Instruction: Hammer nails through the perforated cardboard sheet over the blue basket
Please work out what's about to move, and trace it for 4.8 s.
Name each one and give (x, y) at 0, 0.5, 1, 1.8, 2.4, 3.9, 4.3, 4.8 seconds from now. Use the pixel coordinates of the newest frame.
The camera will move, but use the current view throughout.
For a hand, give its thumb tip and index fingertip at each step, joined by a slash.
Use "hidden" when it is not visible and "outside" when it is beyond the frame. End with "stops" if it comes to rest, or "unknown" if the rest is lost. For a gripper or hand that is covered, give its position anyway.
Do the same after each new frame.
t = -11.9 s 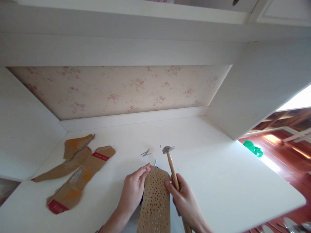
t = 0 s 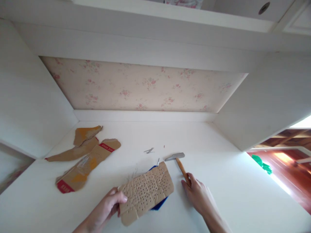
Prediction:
wooden-handled hammer: (182, 170) (183, 169) (184, 167) (185, 170) (185, 170) (189, 172) stops
steel nail: hidden hidden hidden (147, 147) (142, 145) (154, 194) (166, 191) (169, 186)
left hand: (126, 194)/(127, 195) (124, 169)/(117, 187) (143, 153)/(141, 153) (146, 149)/(143, 150) (142, 146)/(142, 149) (149, 193)/(151, 194) (164, 190)/(166, 193) (166, 186)/(168, 187)

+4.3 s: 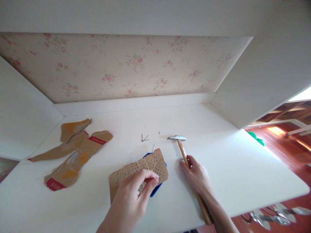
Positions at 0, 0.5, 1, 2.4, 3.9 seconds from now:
steel nail: (157, 179) (161, 173) hidden hidden hidden
left hand: (155, 179)/(157, 181) (158, 174)/(160, 174) (159, 165)/(159, 166) (162, 161)/(165, 163) (163, 163)/(168, 163)

